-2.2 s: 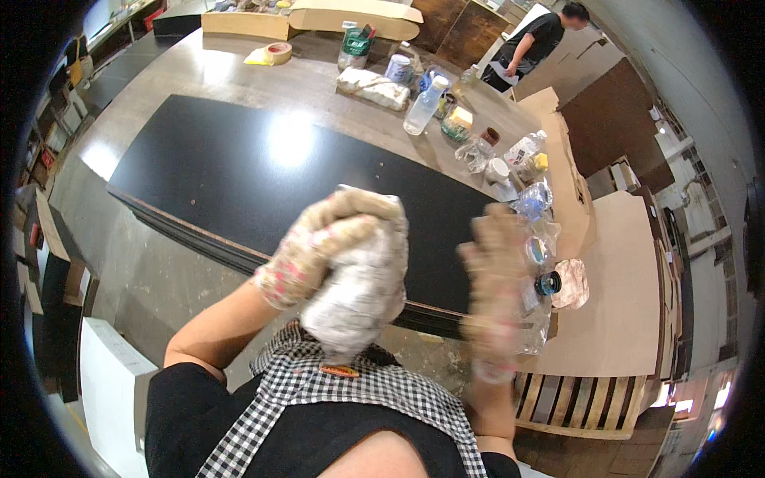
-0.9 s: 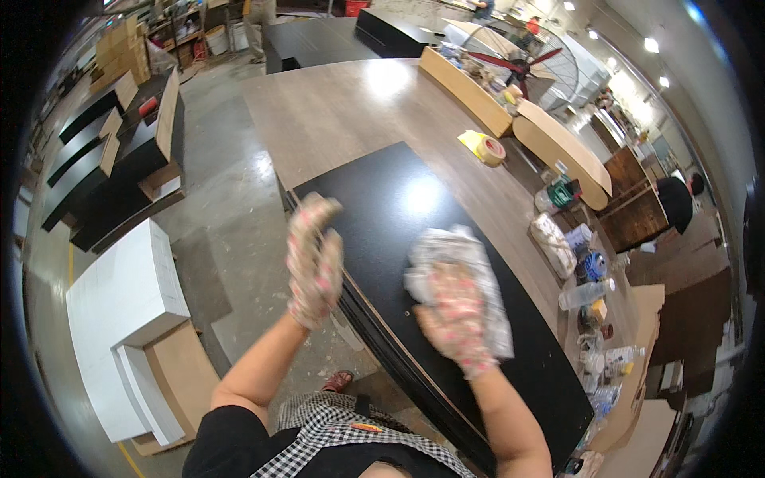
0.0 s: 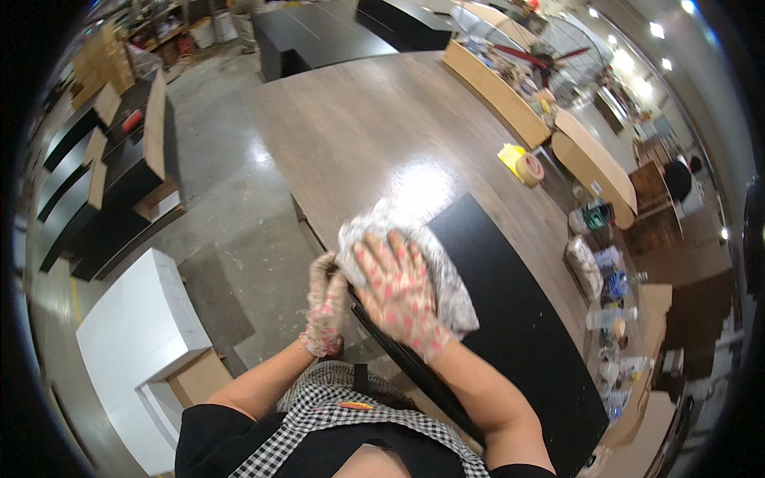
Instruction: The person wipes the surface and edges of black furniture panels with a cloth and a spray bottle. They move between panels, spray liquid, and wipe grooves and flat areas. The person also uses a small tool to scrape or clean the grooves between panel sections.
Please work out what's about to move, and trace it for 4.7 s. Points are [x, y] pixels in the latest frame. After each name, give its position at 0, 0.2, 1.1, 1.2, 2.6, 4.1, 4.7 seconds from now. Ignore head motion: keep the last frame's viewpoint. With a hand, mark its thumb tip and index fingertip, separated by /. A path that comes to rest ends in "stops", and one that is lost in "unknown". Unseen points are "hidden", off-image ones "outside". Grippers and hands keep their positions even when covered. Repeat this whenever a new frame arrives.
stained white cloth: [406, 265] [512, 305] [525, 372] [557, 415] [581, 456] [567, 432] [569, 464]
left hand: [339, 270]/[337, 250] [300, 246]/[308, 229] [437, 235]/[452, 235] [431, 230]/[446, 230] [537, 405]/[558, 400] [582, 422]/[574, 421] outside/[567, 476]
right hand: [381, 289]/[381, 249] [471, 306]/[495, 280] [490, 372]/[516, 356] [539, 404]/[559, 397] [562, 477]/[575, 471] outside outside

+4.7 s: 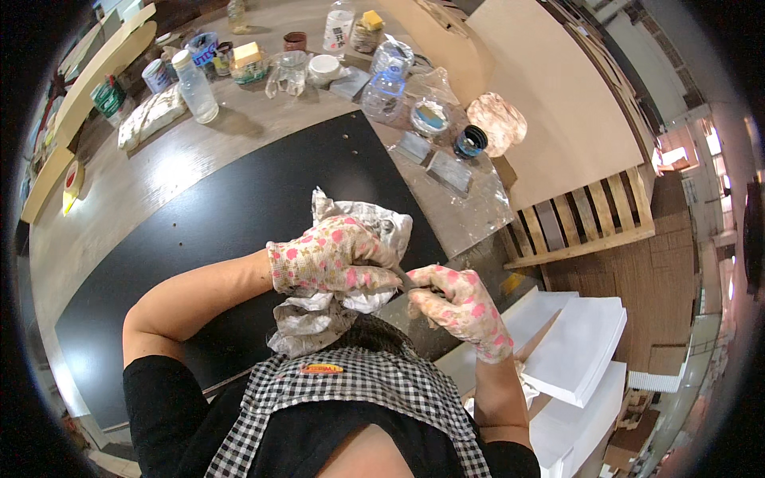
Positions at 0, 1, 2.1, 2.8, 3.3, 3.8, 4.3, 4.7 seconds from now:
stained white cloth: [338, 272] [290, 209] [296, 217] [296, 218] [296, 217] [295, 217] [320, 225] [282, 317]
small metal scraper blade: [406, 281] [432, 274] [418, 287] [400, 290] [428, 275] [444, 267] [445, 233] [425, 260]
left hand: [390, 288]/[390, 268] [315, 157]/[319, 148] [319, 159]/[325, 148] [320, 159]/[324, 148] [320, 159]/[323, 149] [319, 158]/[323, 148] [353, 207]/[348, 164] [336, 347]/[332, 310]
right hand: [419, 295]/[414, 285] [439, 285]/[442, 281] [424, 296]/[425, 287] [411, 301]/[413, 295] [435, 286]/[434, 277] [454, 277]/[449, 264] [452, 242]/[448, 231] [438, 257]/[427, 248]

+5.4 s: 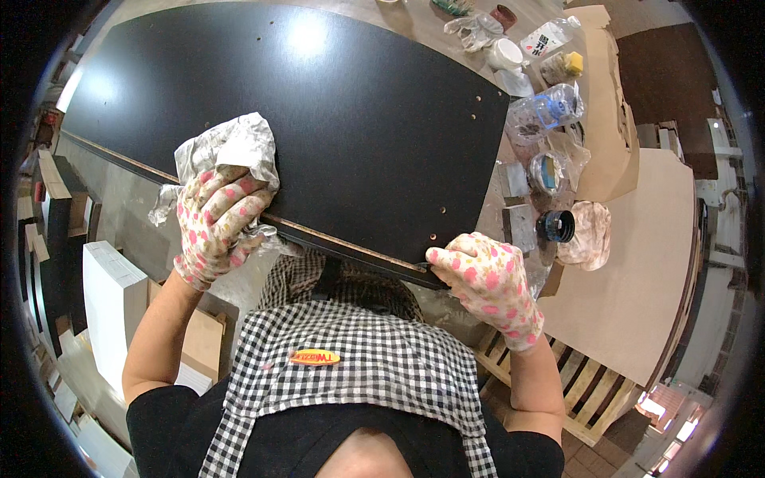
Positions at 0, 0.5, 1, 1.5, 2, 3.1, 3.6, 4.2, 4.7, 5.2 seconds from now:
stained white cloth: [227, 167] [228, 168] [227, 167] [227, 168] [306, 193] [253, 184] [269, 245] [275, 249] [272, 249] [259, 247]
small metal scraper blade: [426, 264] [433, 267] [426, 262] [429, 263] [478, 232] [461, 285] [479, 269] hidden hidden hidden
left hand: [263, 234]/[262, 194] [261, 235]/[263, 194] [262, 235]/[264, 194] [266, 236]/[264, 193] [335, 272]/[357, 239] [300, 238]/[305, 205] [280, 244]/[262, 245] [339, 250]/[327, 235] [343, 249]/[331, 228] [345, 234]/[337, 214]
right hand: [439, 271]/[431, 255] [450, 278]/[440, 259] [442, 269]/[432, 253] [448, 274]/[440, 259] [482, 244]/[485, 227] [438, 284]/[461, 239] [468, 256]/[485, 228] [501, 88]/[497, 74] [498, 84]/[489, 74] [493, 87]/[491, 73]

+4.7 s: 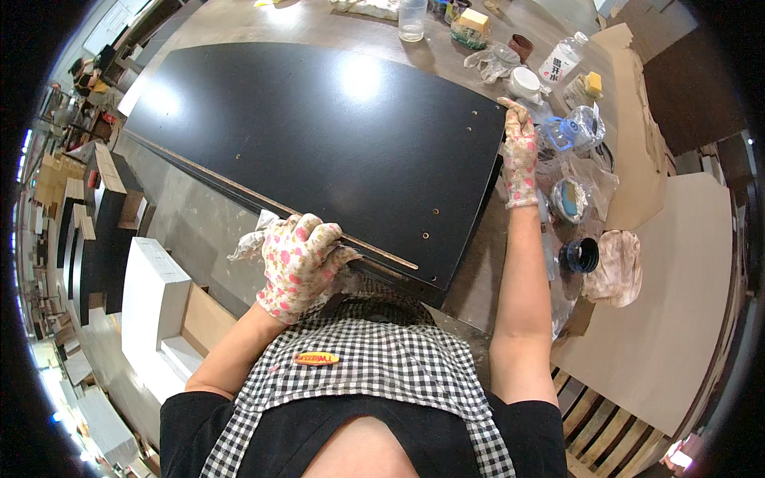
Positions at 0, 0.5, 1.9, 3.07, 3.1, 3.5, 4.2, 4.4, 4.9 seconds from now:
stained white cloth: [287, 245] [277, 242] [279, 246] [275, 245] [275, 245] [277, 244] [268, 246] [275, 242] [282, 241]
small metal scraper blade: hidden hidden [405, 283] [405, 285] [405, 285] [417, 292] [487, 282] [457, 299] hidden
left hand: [350, 256]/[338, 233] [352, 241]/[343, 222] [360, 286]/[359, 257] [359, 288]/[354, 261] [359, 288]/[354, 261] [358, 289]/[353, 263] [330, 276]/[332, 239] [344, 282]/[364, 237] [351, 282]/[366, 254]
right hand: [507, 109]/[499, 101] [507, 114]/[506, 102] [435, 300]/[410, 271] [430, 298]/[408, 274] [429, 301]/[407, 275] [441, 311]/[420, 284] [471, 293]/[487, 269] [430, 305]/[456, 257] [422, 311]/[431, 281]

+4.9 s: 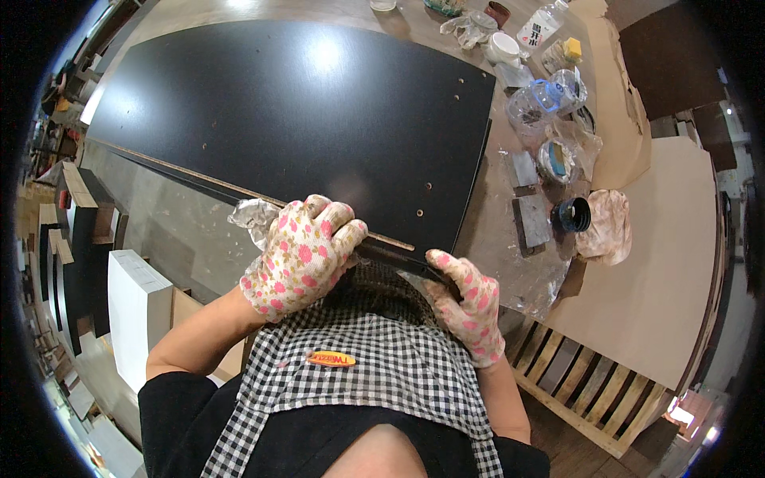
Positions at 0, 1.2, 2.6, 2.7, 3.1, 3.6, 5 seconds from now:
stained white cloth: [265, 227] [278, 242] [297, 230] [299, 225] [302, 221] [295, 227] hidden
small metal scraper blade: hidden [459, 265] [460, 258] [460, 260] [479, 252] [442, 232] [433, 229]
black grooved furniture panel: [277, 117] [291, 104] [291, 108] [293, 104] [256, 99] stops
black grooved furniture panel: [221, 191] [257, 187] [254, 175] [253, 172] [247, 165] stops
black grooved furniture panel: hidden [251, 197] [248, 187] [247, 183] [243, 179] stops
left hand: [346, 263]/[360, 231] [345, 250]/[350, 227] [364, 227]/[357, 212] [366, 225]/[359, 210] [374, 226]/[370, 211] [371, 236]/[370, 215] unknown
right hand: [425, 285]/[433, 252] [431, 261]/[450, 242] [440, 248]/[457, 236] [442, 250]/[460, 237] [473, 257]/[479, 243] [460, 250]/[450, 232] [457, 240]/[443, 224]

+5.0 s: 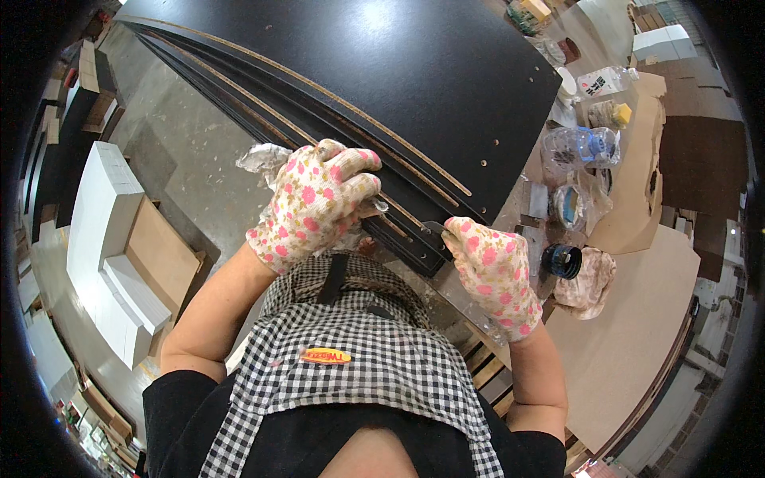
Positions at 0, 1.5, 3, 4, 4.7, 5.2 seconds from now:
stained white cloth: hidden [335, 197] [332, 235] [338, 233] [356, 270] [371, 279]
small metal scraper blade: [435, 228] [504, 260] [443, 303] [438, 305] [480, 323] [490, 285]
black grooved furniture panel: [341, 50] [341, 50] [341, 50] [341, 50] [341, 50] [406, 115]
black grooved furniture panel: [299, 102] [299, 102] [299, 102] [299, 102] [299, 102] [289, 179]
black grooved furniture panel: [277, 119] [277, 119] [277, 119] [277, 119] [277, 119] [247, 196]
right hand: [455, 248]/[449, 227] [501, 271]/[502, 254] [431, 321]/[454, 306] [441, 325]/[458, 313] [470, 317]/[494, 301] [463, 295]/[495, 269]

